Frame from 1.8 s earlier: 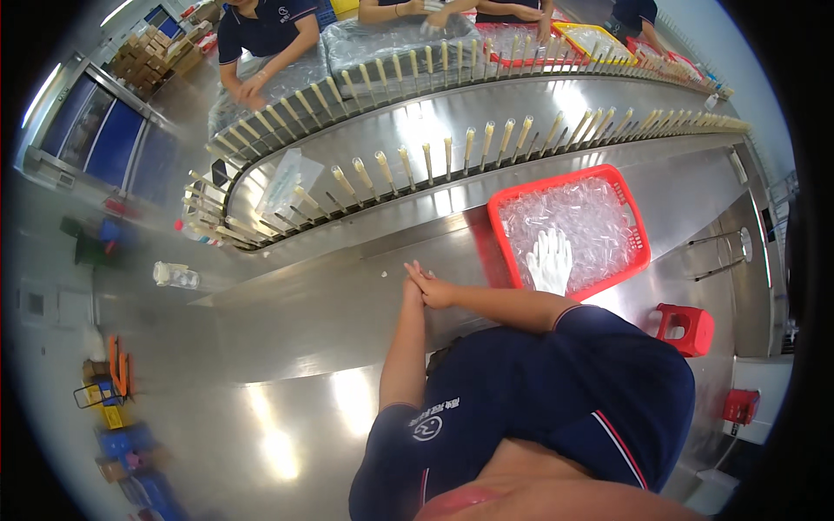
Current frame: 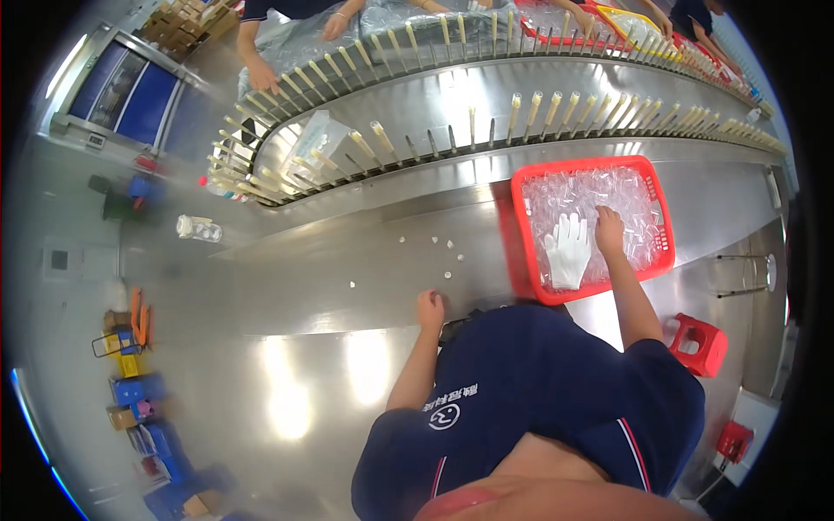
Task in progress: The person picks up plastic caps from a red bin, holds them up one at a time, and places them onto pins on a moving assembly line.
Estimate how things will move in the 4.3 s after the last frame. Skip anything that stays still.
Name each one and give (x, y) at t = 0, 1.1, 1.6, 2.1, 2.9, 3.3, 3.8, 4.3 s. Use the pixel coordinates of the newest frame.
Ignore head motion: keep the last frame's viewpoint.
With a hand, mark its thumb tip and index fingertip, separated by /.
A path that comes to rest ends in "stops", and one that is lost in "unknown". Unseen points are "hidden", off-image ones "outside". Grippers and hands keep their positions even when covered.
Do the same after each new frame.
white glove: (568, 251) (507, 241) (445, 260) (434, 378) (429, 350) (413, 334) (408, 329) (416, 336)
white glove: hidden (532, 250) (501, 267) stops
clear plastic cap: hidden (597, 202) (599, 183) (451, 184) (318, 142) (324, 140) (293, 145) (255, 174)
left hand: (436, 296)/(432, 293) (488, 251)/(490, 248) (429, 268)/(430, 261) (434, 378)/(428, 379) (420, 353)/(426, 355) (405, 336)/(409, 337) (399, 330)/(401, 331) (409, 337)/(410, 337)
right hand: (592, 222)/(594, 208) (598, 209)/(597, 200) (601, 189)/(600, 183) (455, 180)/(450, 176) (318, 146)/(320, 141) (325, 143)/(326, 145) (287, 144)/(295, 142) (258, 170)/(258, 165)

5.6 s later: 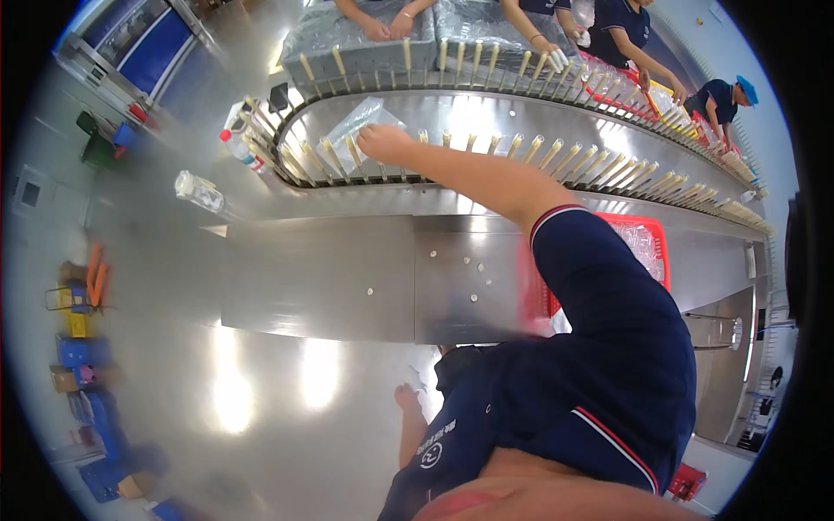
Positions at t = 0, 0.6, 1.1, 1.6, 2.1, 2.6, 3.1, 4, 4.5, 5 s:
white glove: (417, 380) (477, 320) (540, 306) (543, 268) (545, 238) (541, 274) (531, 234) (541, 232) (564, 200) (588, 249)
left hand: (407, 384)/(406, 382) (469, 333)/(464, 343) (538, 277)/(528, 276) (528, 260)/(523, 256) (542, 229)/(540, 228) (539, 257)/(537, 255) (526, 261)/(522, 256) (549, 254)/(540, 257) (584, 234)/(571, 234) (562, 233)/(560, 225)
right hand: (374, 152)/(366, 143) (503, 328)/(492, 325) (559, 304)/(550, 296) (564, 280)/(560, 275) (527, 259)/(522, 253) (529, 279)/(522, 273) (510, 244)/(511, 227) (517, 222)/(516, 223) (536, 194)/(529, 186) (582, 253)/(581, 238)

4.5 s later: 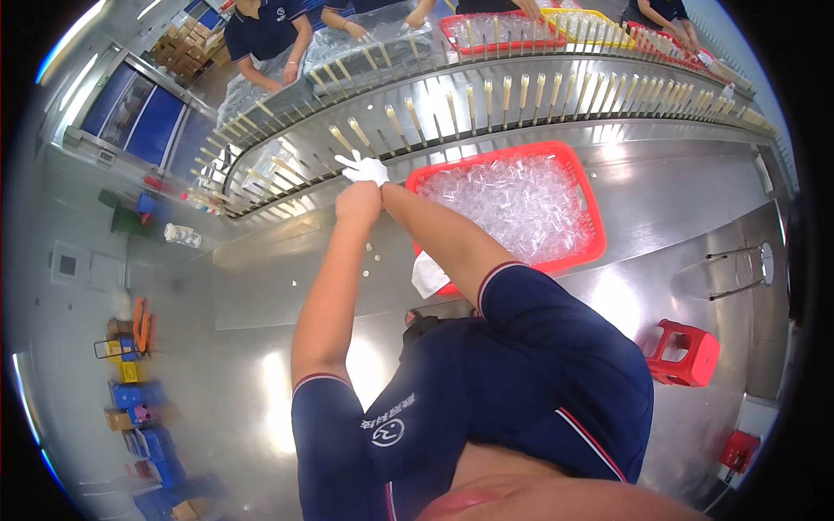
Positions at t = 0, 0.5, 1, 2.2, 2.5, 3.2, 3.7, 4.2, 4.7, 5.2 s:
white glove: (366, 171) (373, 204) (367, 216) (382, 205) (400, 203) (414, 180) (454, 153) (480, 124) (501, 110) (539, 85)
left hand: (375, 193)/(369, 197) (331, 200)/(340, 194) (310, 200)/(321, 204) (316, 198)/(331, 210) (369, 225)/(359, 225) (405, 202)/(401, 197) (455, 199)/(453, 195) (481, 137)/(483, 129) (511, 122)/(506, 112) (561, 113)/(559, 111)
right hand: (343, 176)/(351, 171) (355, 210)/(337, 198) (383, 176)/(329, 200) (393, 181)/(356, 157) (381, 199)/(371, 173) (425, 154)/(408, 137) (468, 120)/(438, 110) (478, 103)/(454, 100) (505, 90)/(473, 98) (545, 59)/(505, 60)

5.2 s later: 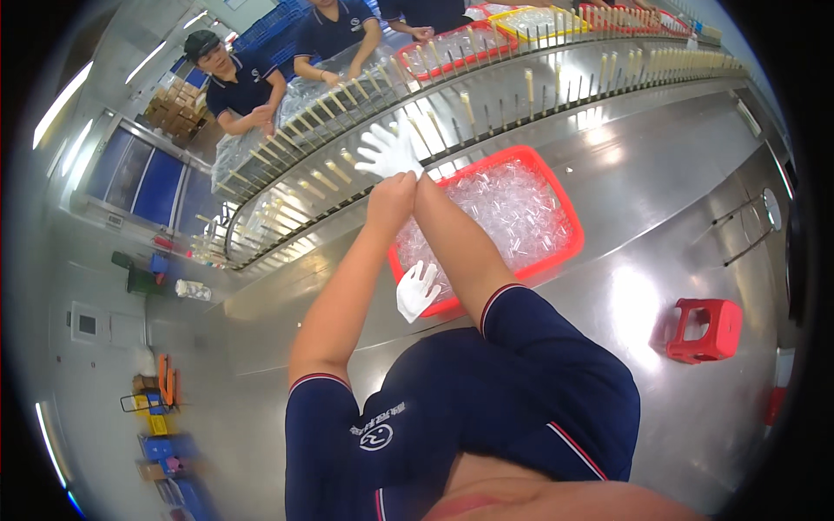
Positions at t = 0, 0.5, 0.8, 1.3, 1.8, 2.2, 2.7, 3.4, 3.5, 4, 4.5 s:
white glove: (394, 155) (420, 198) (428, 201) (444, 184) (521, 238) (500, 269) (492, 272) (472, 263) (472, 261) (469, 263) (451, 259)
white glove: (416, 292) (416, 292) (416, 292) (416, 292) (446, 272) (445, 266) (442, 259) (447, 263) (446, 263) (438, 271) (418, 259)
left hand: (412, 186)/(411, 183) (381, 210)/(372, 201) (393, 201)/(394, 196) (360, 200)/(364, 205) (435, 281)/(428, 285) (431, 294)/(421, 279) (433, 272)/(433, 268) (437, 266)/(437, 262) (433, 265)/(434, 260) (426, 264)/(419, 256) (427, 268)/(425, 267)
right hand: (401, 117)/(369, 129) (398, 175)/(383, 159) (396, 197)/(387, 164) (417, 181)/(408, 160) (497, 226)/(499, 242) (477, 269)/(478, 278) (468, 273)/(464, 274) (444, 262)/(444, 268) (444, 259)/(444, 266) (443, 259)/(445, 267) (430, 260)/(433, 259)

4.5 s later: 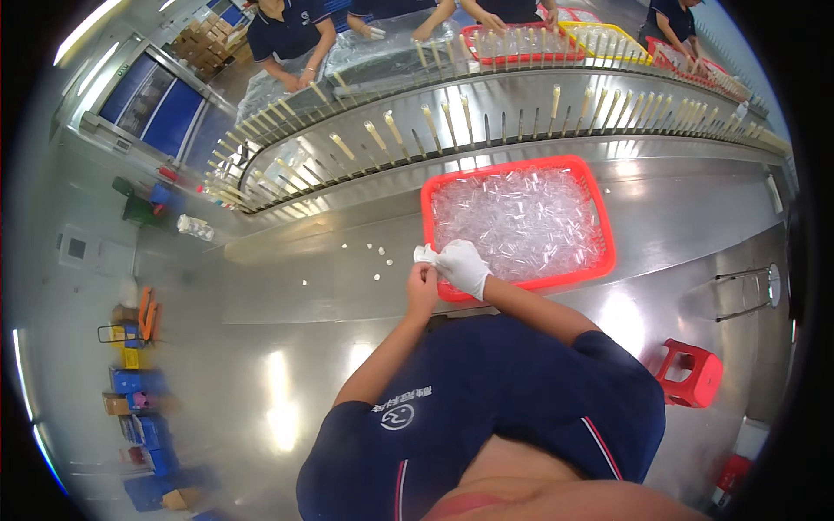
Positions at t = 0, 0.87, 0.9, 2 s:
white glove: (426, 257) (427, 259) (425, 257) (412, 274)
left hand: (433, 269)/(431, 267) (415, 267)/(411, 262) (413, 265)/(411, 261) (393, 275)/(401, 274)
right hand: (440, 263)/(444, 263) (442, 262)/(447, 263) (442, 261)/(448, 261) (435, 284)/(420, 273)

